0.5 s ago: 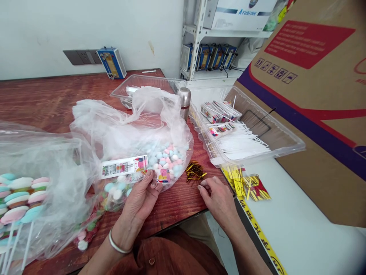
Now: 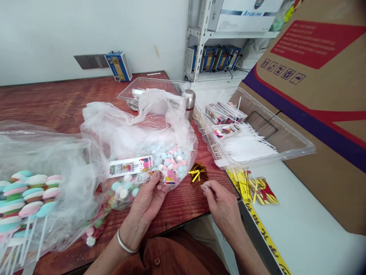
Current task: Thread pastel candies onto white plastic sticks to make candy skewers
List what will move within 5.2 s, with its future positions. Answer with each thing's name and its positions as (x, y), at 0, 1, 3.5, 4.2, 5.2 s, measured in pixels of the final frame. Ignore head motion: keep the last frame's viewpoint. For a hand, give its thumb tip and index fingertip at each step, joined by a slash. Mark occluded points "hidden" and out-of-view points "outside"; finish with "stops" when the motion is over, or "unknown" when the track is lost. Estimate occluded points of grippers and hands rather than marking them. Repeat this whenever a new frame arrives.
printed clear candy wrapper: (160, 177) outside (121, 190) (130, 188) (135, 178)
pastel candy skewer: hidden hidden hidden (171, 201) (163, 194)
left hand: (161, 172)/(155, 174) outside (116, 181)/(127, 181) (127, 180)/(130, 186) (139, 169)/(138, 168)
right hand: (206, 186)/(203, 191) (127, 185)/(129, 178) unknown

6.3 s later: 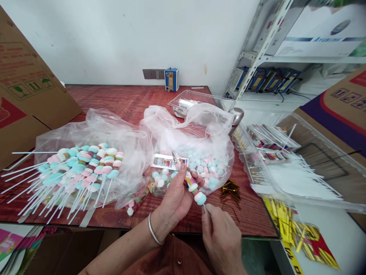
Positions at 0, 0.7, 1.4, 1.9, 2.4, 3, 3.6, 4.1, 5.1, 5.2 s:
printed clear candy wrapper: (183, 171) (185, 174) (189, 173) (187, 175) (190, 174) (193, 170) (195, 170) (191, 169) (196, 177) (197, 178)
pastel candy skewer: (193, 189) (193, 187) (194, 189) (193, 189) (196, 187) (200, 185) (200, 186) (196, 183) stops
left hand: (184, 164)/(191, 171) (185, 159)/(186, 165) (187, 159)/(192, 166) (181, 158)/(186, 164) (189, 161)/(194, 169) (199, 167)/(204, 175) (198, 165)/(201, 170) (193, 160)/(199, 166) (198, 159)/(200, 166) (199, 160)/(201, 166)
right hand: (206, 210)/(203, 207) (204, 207)/(200, 201) (201, 208)/(199, 216) (201, 209)/(198, 207) (205, 199)/(198, 212) (208, 200)/(205, 210) (211, 194)/(206, 209) (210, 202)/(205, 212) (205, 203)/(203, 202) (207, 203)/(205, 205)

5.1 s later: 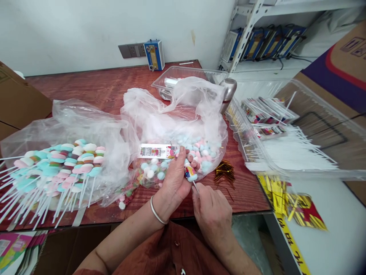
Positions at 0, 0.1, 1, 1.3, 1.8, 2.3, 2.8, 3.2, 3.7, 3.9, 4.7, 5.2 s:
printed clear candy wrapper: (184, 164) (185, 165) (184, 163) (183, 163) (185, 165) (188, 163) (192, 164) (190, 156) (188, 155) (189, 159) (194, 157) (196, 159)
pastel candy skewer: (188, 170) (189, 169) (189, 170) (189, 171) (190, 172) (191, 169) (195, 169) (195, 165) (196, 164) (196, 166) (199, 166) (199, 164)
left hand: (185, 145)/(188, 152) (186, 146)/(190, 151) (177, 145)/(186, 154) (171, 144)/(183, 154) (179, 147)/(188, 155) (183, 144)/(189, 151) (188, 147)/(195, 154) (200, 152)/(196, 154) (204, 158)/(196, 150) (197, 153)/(195, 153) (205, 158)/(207, 161) (211, 170)/(221, 172)
right hand: (195, 190)/(194, 189) (198, 189)/(196, 191) (203, 189)/(201, 197) (202, 191)/(200, 196) (199, 190)/(198, 191) (204, 189)/(200, 195) (202, 183)/(198, 190) (207, 186)/(203, 187) (210, 183)/(209, 190) (210, 186)/(208, 190) (207, 184)/(202, 183) (207, 179)/(199, 181)

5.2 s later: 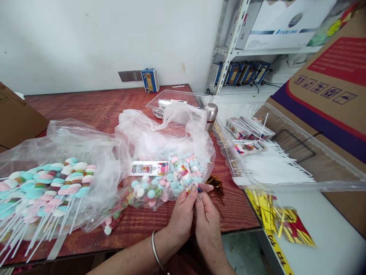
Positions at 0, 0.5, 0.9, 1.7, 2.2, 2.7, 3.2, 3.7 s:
printed clear candy wrapper: (185, 176) (186, 171) (191, 178) (195, 220) (210, 206) (215, 189) (212, 181) (210, 194)
pastel candy skewer: (188, 180) (189, 176) (192, 184) (190, 219) (204, 207) (210, 190) (209, 185) (212, 196)
gold twist tie: hidden hidden hidden (220, 213) (210, 205) (198, 197) (201, 196) (217, 201)
left hand: (198, 186)/(207, 188) (195, 185)/(197, 184) (196, 198)/(202, 202) (173, 213)/(183, 221) (190, 210)/(200, 211) (196, 195)/(199, 195) (199, 198)/(202, 193) (185, 209)/(206, 224)
right hand: (195, 196)/(188, 198) (197, 196)/(190, 191) (197, 198)/(194, 208) (225, 210)/(223, 218) (211, 210)/(209, 218) (200, 202)/(198, 205) (205, 195)/(202, 197) (216, 210)/(213, 210)

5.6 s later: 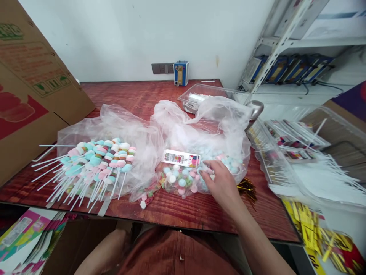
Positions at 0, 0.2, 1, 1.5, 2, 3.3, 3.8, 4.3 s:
printed clear candy wrapper: (182, 159) (180, 157) (200, 153) (200, 161) (196, 162) hidden hidden (200, 167)
pastel candy skewer: hidden hidden hidden hidden hidden hidden (102, 117) (255, 184)
right hand: (203, 171)/(201, 165) (196, 157)/(195, 156) (209, 155)/(209, 157) (210, 164)/(211, 178) (211, 174)/(212, 167) unknown

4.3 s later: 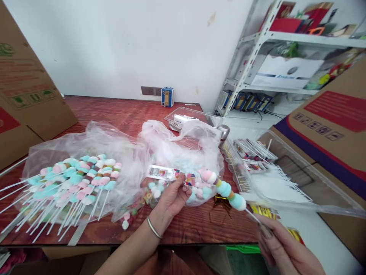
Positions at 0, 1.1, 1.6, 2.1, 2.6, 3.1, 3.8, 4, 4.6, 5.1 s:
printed clear candy wrapper: (183, 179) (195, 184) (189, 182) (187, 178) (188, 180) (193, 178) (191, 179) (189, 182) (197, 186) (193, 187)
pastel candy skewer: (226, 191) (218, 207) (202, 204) (199, 199) (198, 199) (198, 195) (197, 191) (196, 192) (200, 194) (197, 197)
left hand: (185, 173)/(183, 177) (200, 179)/(197, 181) (195, 175)/(196, 175) (188, 171)/(196, 178) (188, 172)/(194, 180) (197, 176)/(201, 184) (198, 178)/(200, 175) (194, 173)/(195, 173) (199, 178)/(204, 182) (191, 172)/(194, 179)
right hand: (262, 236)/(250, 219) (247, 244)/(232, 237) (218, 242)/(213, 233) (218, 224)/(207, 233) (207, 224)/(206, 218) (205, 218)/(200, 216) (209, 214)/(204, 212) (209, 215)/(207, 211) (207, 211)/(204, 214) (210, 215)/(205, 226)

